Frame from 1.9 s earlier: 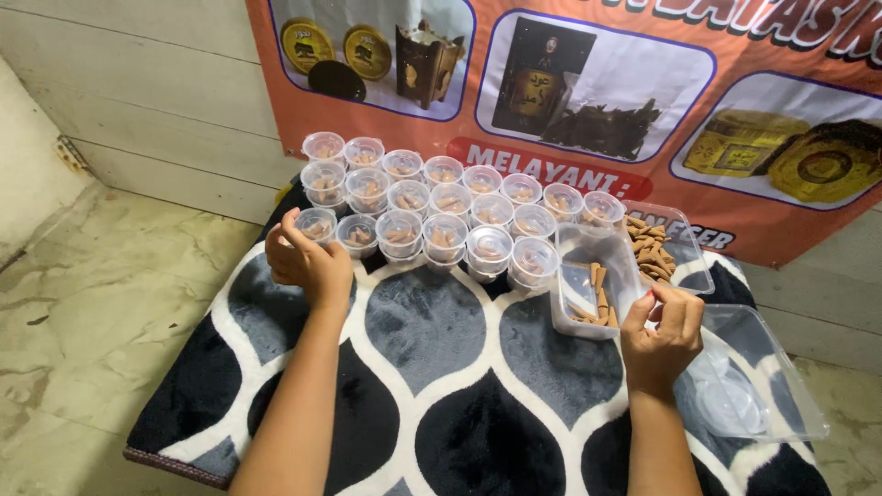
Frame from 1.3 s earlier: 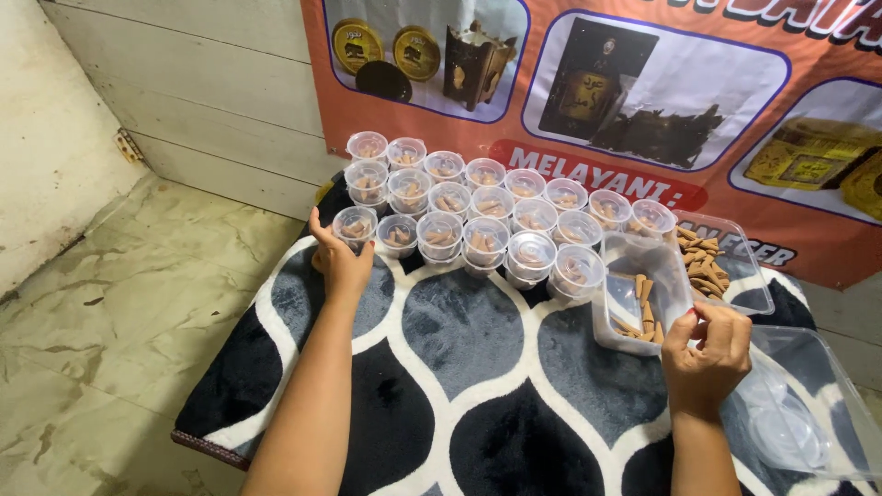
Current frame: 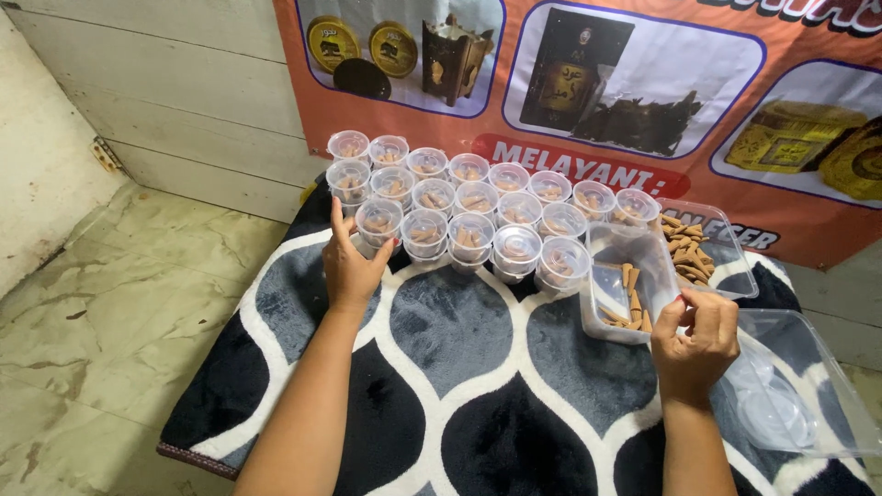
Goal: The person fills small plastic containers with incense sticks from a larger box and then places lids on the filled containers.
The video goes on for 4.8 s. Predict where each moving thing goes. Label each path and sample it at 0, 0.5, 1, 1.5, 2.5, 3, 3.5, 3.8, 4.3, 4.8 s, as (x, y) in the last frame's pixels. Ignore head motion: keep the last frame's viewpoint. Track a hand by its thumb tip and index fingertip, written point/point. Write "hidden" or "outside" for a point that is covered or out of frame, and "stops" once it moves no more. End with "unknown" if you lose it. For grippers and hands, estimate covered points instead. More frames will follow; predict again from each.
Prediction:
small clear plastic cup: hidden hidden (686, 349) (680, 340) (716, 378) (593, 364) (596, 383) (597, 382) (586, 352) (552, 318)
left hand: (392, 242)/(333, 198) (383, 248)/(343, 205) (383, 249)/(344, 209) (377, 248)/(344, 211) (503, 314)/(478, 260) (604, 400)/(608, 334) (604, 422)/(619, 355) (603, 420)/(617, 351) (597, 385)/(597, 314) (577, 344)/(542, 279)
right hand: (689, 302)/(683, 292) (729, 300)/(726, 297) (686, 352)/(691, 360) (681, 340)/(686, 340) (715, 414)/(703, 412) (632, 335)/(620, 333) (609, 278)/(607, 278) (625, 294)/(619, 297) (648, 319)/(628, 314) (621, 308)/(597, 309)

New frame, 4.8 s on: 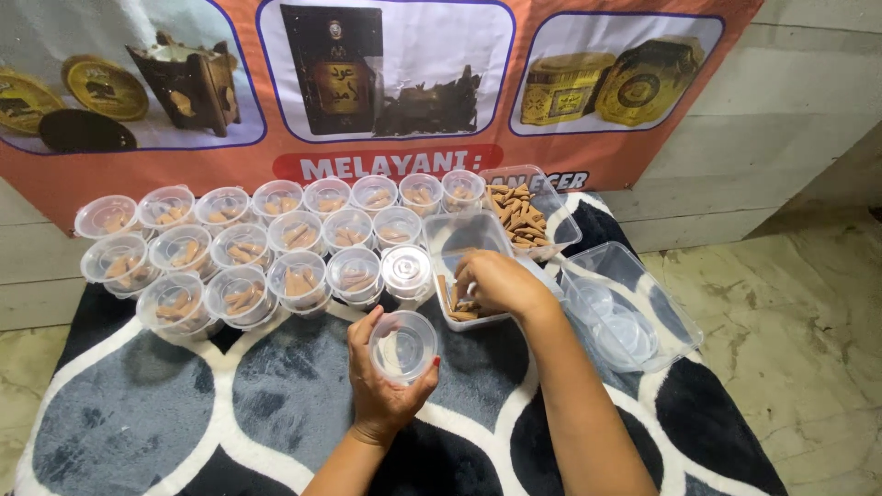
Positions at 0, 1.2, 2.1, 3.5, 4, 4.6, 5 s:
small clear plastic cup: (402, 346) (426, 345) stops
brown incense cone: hidden (460, 297) (421, 351) stops
brown incense cone: hidden hidden hidden hidden hidden (464, 292) (453, 308)
left hand: (436, 362)/(378, 310) (452, 364)/(408, 308) (451, 362)/(409, 307) (447, 363)/(409, 306) (450, 360)/(409, 306) stops
right hand: (479, 293)/(458, 303) (474, 290)/(473, 293) (486, 294)/(476, 299) (438, 342)/(436, 342) (477, 287)/(478, 293) (497, 294)/(482, 294) (447, 331)/(450, 342)

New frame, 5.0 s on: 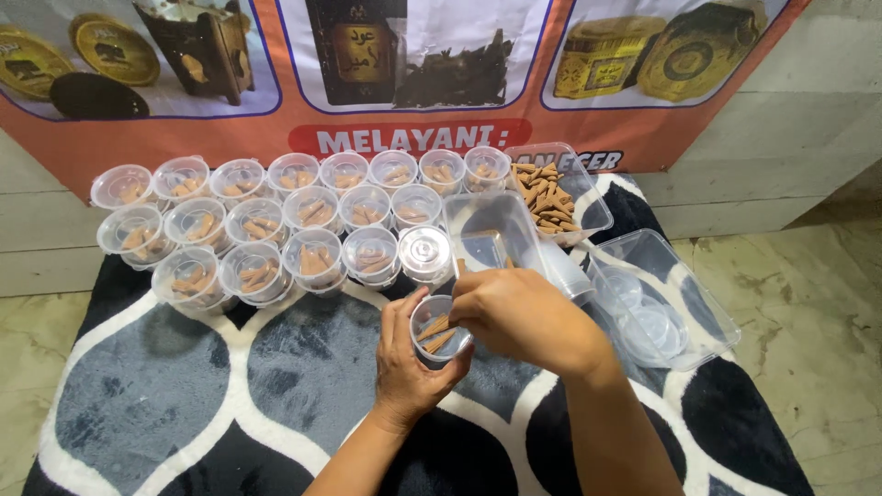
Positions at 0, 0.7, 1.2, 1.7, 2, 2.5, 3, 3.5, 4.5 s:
brown incense cone: (469, 293) (441, 333) (441, 331) (440, 332) (440, 332) (439, 332) hidden hidden hidden
brown incense cone: hidden hidden hidden hidden hidden (480, 265) (464, 296) (446, 331) (445, 332)
right hand: (464, 319)/(466, 331) (479, 275)/(466, 272) (481, 273)/(465, 264) (481, 287)/(469, 281) (473, 288)/(467, 283) (488, 261)/(481, 255) (459, 336)/(458, 343) (523, 266)/(516, 267) (472, 300)/(506, 300)

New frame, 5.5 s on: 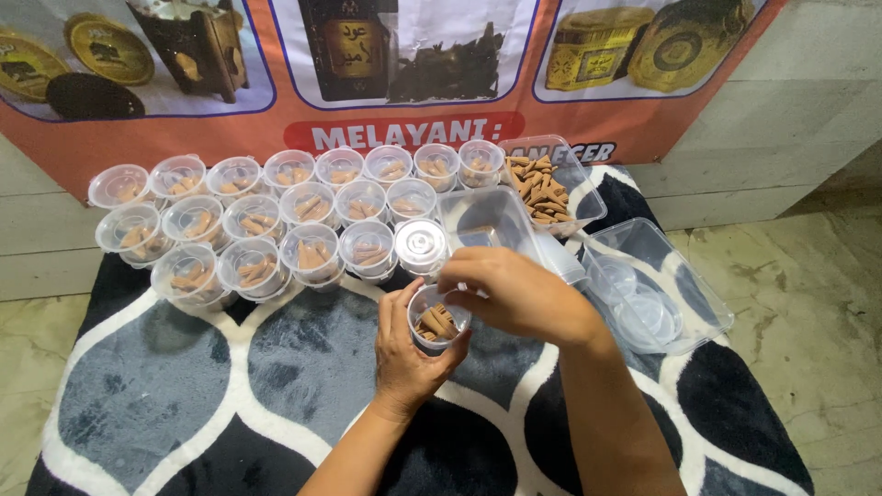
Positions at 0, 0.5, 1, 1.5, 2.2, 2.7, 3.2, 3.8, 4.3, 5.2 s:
small clear plastic cup: (438, 320) (441, 320) (439, 321) (440, 320) (446, 325) (439, 310) (429, 318) (399, 320) (399, 316) (416, 320)
round clear plastic lid: hidden hidden (628, 243) (461, 301) (458, 317) (443, 305) (425, 312) (399, 316) (398, 311) (416, 314)
left hand: (468, 331)/(420, 280) (472, 336)/(423, 280) (470, 338)/(421, 282) (468, 341)/(421, 279) (475, 345)/(436, 293) (471, 330)/(421, 286) (414, 311)/(413, 291) (386, 297)/(395, 288) (387, 293)/(379, 275) (385, 314)/(402, 298)
right hand: (446, 298)/(450, 298) (643, 270)/(640, 263) (642, 259)/(644, 256) (480, 285)/(473, 272) (471, 297)/(461, 285) (460, 285)/(454, 275) (441, 295)/(442, 288) (416, 312)/(406, 289) (418, 309)/(411, 288) (439, 290)/(415, 285)

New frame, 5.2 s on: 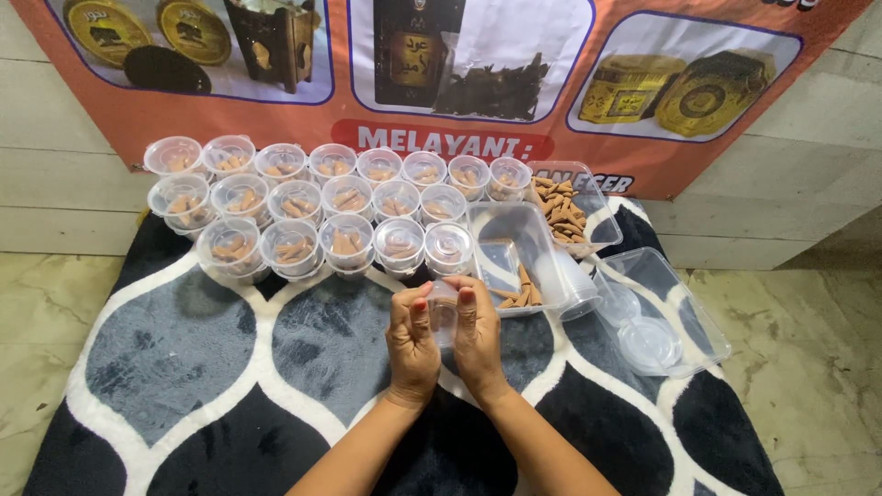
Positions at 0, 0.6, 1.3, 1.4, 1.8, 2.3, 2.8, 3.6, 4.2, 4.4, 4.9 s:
small clear plastic cup: (442, 311) (450, 305) (440, 302) (437, 300) (437, 299) (434, 295) (442, 298) (442, 297) (442, 298) (442, 298) (437, 306)
left hand: (415, 302)/(429, 291) (422, 312)/(426, 283) (405, 292)/(422, 279) (413, 296)/(423, 272) (428, 307)/(409, 287) (414, 293)/(412, 274) (420, 302)/(418, 280) (434, 311)/(410, 282) (443, 316)/(410, 285) (435, 312)/(413, 293) (416, 304)/(416, 275)
right hand: (470, 285)/(444, 280) (483, 283)/(455, 278) (430, 302)/(438, 267) (433, 296)/(440, 268) (461, 287)/(461, 288) (437, 300)/(446, 270) (439, 298)/(459, 270) (461, 278)/(454, 277) (445, 290)/(450, 281) (460, 282)/(456, 284) (432, 298)/(435, 276)

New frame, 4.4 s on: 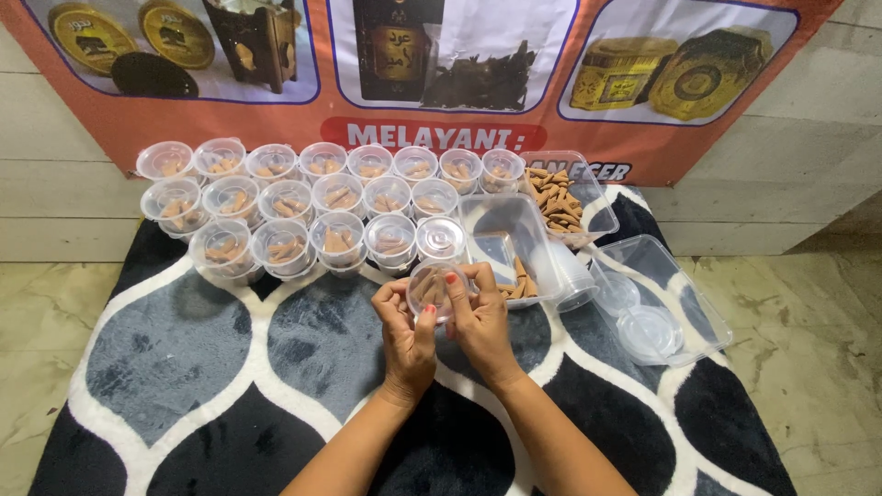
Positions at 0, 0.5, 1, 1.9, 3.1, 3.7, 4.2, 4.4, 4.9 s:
small clear plastic cup: (436, 293) (430, 302) (419, 293) (431, 302) (126, 303) (174, 274) stops
round clear plastic lid: (436, 291) (430, 298) (419, 289) (431, 298) (122, 296) (173, 267) stops
small clear plastic cup: hidden hidden hidden hidden hidden (565, 289) (571, 291) (570, 292) (519, 360)
left hand: (430, 307)/(408, 289) (409, 301)/(410, 271) (398, 290)/(399, 268) (406, 294)/(416, 275) (170, 291)/(79, 303) (213, 286)/(113, 279) (173, 299)/(92, 295) (162, 297)/(73, 300) (504, 385)/(462, 281)
right hand: (453, 276)/(449, 279) (425, 294)/(427, 271) (439, 290)/(442, 277) (422, 301)/(433, 271) (600, 310)/(613, 311) (574, 285)/(576, 286) (565, 294)/(570, 285) (567, 301)/(570, 300) (503, 349)/(495, 349)

